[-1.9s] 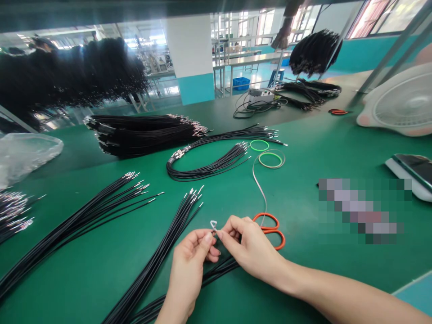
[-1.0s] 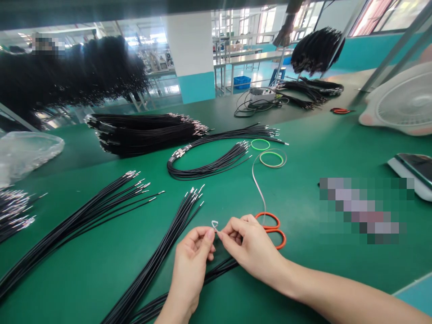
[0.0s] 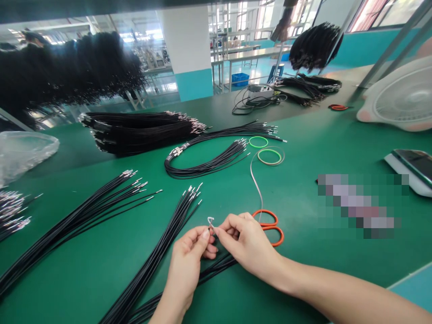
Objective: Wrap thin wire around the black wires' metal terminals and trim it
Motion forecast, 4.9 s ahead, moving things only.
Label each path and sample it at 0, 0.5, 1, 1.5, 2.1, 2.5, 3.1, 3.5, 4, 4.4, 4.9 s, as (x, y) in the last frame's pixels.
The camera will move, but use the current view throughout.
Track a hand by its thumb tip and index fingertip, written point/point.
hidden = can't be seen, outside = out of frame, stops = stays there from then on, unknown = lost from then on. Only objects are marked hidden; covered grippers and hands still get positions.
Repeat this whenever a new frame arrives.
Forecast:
orange-handled scissors: (266, 228) (266, 228) (266, 228) (266, 228) (266, 228) (266, 228) (278, 237) (266, 247) (263, 247) (258, 245) (258, 226)
black wire with metal terminal: (208, 235) (209, 234) (220, 238) (223, 245) (224, 246) (227, 244) (231, 244) stops
left hand: (215, 225)/(216, 232) (214, 227)/(217, 235) (221, 237)/(224, 236) (224, 243)/(227, 247) (226, 243)/(229, 251) (232, 243)/(232, 243) (235, 243)/(234, 242) (235, 249)/(236, 246) (236, 248)/(235, 248) (236, 247)/(236, 247) (235, 246)/(230, 240)
right hand: (216, 227)/(221, 239) (217, 227)/(219, 236) (243, 213)/(241, 219) (227, 225)/(239, 244) (225, 232)/(234, 242) (238, 211)/(238, 224) (288, 237)/(267, 232) (258, 260)/(265, 241) (256, 255)/(260, 238) (252, 248)/(259, 236) (265, 223)/(247, 216)

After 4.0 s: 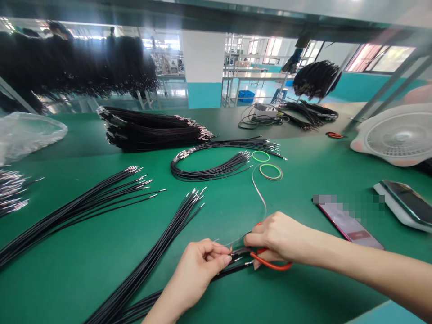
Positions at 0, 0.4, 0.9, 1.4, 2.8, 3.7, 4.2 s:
orange-handled scissors: (262, 254) (258, 252) (260, 233) (268, 223) stops
black wire with metal terminal: (229, 255) (229, 252) (227, 252) (227, 257) (224, 269) hidden hidden
red-edged smartphone: (348, 223) (348, 223) (348, 223) (348, 223) (340, 221) (357, 216) (357, 216)
left hand: (233, 255)/(232, 255) (234, 254)/(232, 254) (233, 252)/(228, 246) (230, 256)/(218, 248) (220, 246)/(221, 245) (183, 226)/(186, 222) (171, 226)/(176, 227)
right hand: (251, 265)/(257, 248) (248, 257)/(256, 246) (262, 234)/(246, 225) (230, 255)/(231, 254) (331, 217)/(341, 206) unknown

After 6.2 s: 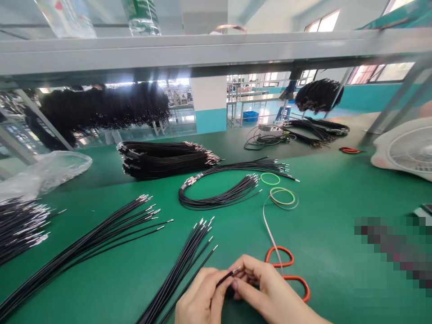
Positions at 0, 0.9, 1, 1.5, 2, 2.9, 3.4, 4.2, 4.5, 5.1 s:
black wire with metal terminal: (225, 277) (226, 272) (227, 271) (225, 270) (229, 274) (233, 269) (228, 271) (229, 270) (226, 268) (226, 268)
left hand: (225, 279)/(233, 273) (226, 275)/(230, 272) (227, 276)/(231, 273) (226, 277)/(229, 268) (229, 278)/(232, 272) (228, 283)/(235, 265) (228, 275)/(230, 264) (228, 264)/(230, 271) (227, 262)/(228, 268) (225, 267)/(226, 271)
right hand: (228, 279)/(228, 279) (227, 265)/(229, 274) (232, 252)/(231, 261) (234, 269)/(242, 286) (237, 272)/(243, 285) (235, 266)/(244, 278) (232, 268)/(240, 281) (231, 272)/(236, 285) (229, 271)/(232, 281) (230, 270)/(235, 282)

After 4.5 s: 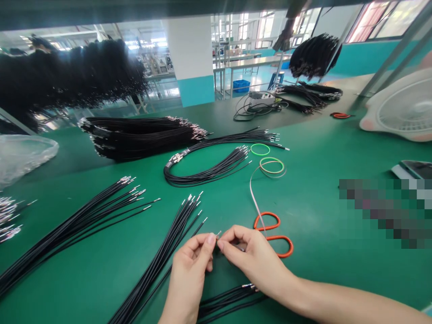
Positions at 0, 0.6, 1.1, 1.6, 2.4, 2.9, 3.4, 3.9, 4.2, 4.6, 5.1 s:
thin flat copper wire: (257, 208) (259, 208) (259, 207) (259, 206) (260, 203) (258, 198) (257, 195) (257, 195) (256, 195) (255, 195) (257, 201)
black wire with metal terminal: (215, 238) (215, 238) (215, 239) (215, 239) (218, 244) (223, 249) (232, 259) (232, 261) (232, 260) (227, 253) (232, 253)
left hand: (215, 232)/(217, 237) (214, 237)/(215, 239) (216, 238)/(217, 245) (216, 236)/(217, 254) (221, 244)/(224, 252) (222, 249)/(227, 252) (230, 257)/(234, 266) (229, 262)/(237, 265) (230, 262)/(236, 271) (234, 254)/(235, 256) (236, 255)/(235, 250)
right hand: (218, 240)/(221, 248) (219, 239)/(224, 248) (220, 238)/(224, 249) (218, 238)/(221, 249) (224, 233)/(215, 228) (236, 237)/(246, 261) (228, 239)/(238, 255) (222, 248)/(239, 253) (224, 250)/(236, 254) (225, 242)/(233, 252) (277, 239)/(266, 234)

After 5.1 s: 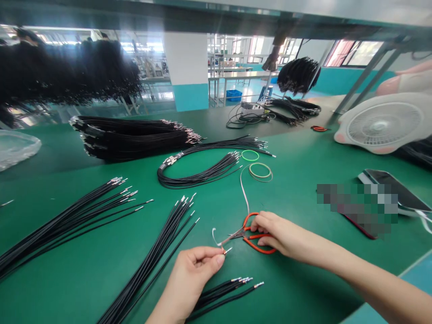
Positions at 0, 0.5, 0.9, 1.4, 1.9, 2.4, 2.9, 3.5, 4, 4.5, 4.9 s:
orange-handled scissors: (254, 234) (268, 248) (262, 256) (258, 257) (256, 250) (258, 259) (262, 256) (266, 252) stops
thin flat copper wire: (246, 202) (247, 205) (247, 205) (248, 205) (248, 205) (241, 195) (241, 195) (241, 184) (229, 200) stops
black wire with metal terminal: (223, 254) (225, 258) (226, 263) (227, 263) (227, 262) (226, 261) (222, 262) (220, 279) stops
black wire with metal terminal: (178, 248) (178, 248) (178, 248) (178, 248) (178, 248) (178, 248) (178, 248) (178, 248) (195, 237) (195, 244) (197, 250)
left hand: (226, 253)/(225, 250) (229, 256)/(229, 252) (233, 261)/(232, 259) (233, 262)/(232, 261) (231, 261)/(230, 263) (226, 262)/(227, 262) (226, 260)/(227, 262) (220, 263)/(224, 258) (192, 236)/(194, 237) (210, 239)/(204, 236) (210, 241)/(213, 245)
right hand: (264, 239)/(254, 234) (285, 246)/(261, 244) (254, 275)/(257, 254) (249, 275)/(256, 258) (250, 255)/(253, 248) (263, 250)/(264, 256) (228, 254)/(234, 265) (208, 187)/(212, 192) (219, 235)/(228, 244) (213, 240)/(222, 250) (216, 250)/(205, 228)

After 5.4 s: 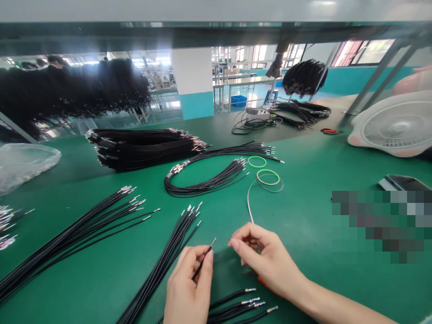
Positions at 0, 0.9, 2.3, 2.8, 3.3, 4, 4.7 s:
thin flat copper wire: (249, 207) (249, 217) stops
black wire with metal terminal: (204, 257) (208, 258) (210, 260) (210, 259) (212, 259) (214, 254) (211, 253)
right hand: (228, 245)/(232, 252) (220, 253)/(227, 261) (220, 250)/(230, 258) (220, 249)/(229, 257) (220, 249)/(231, 257) (216, 253)/(224, 260) (215, 252)/(222, 261)

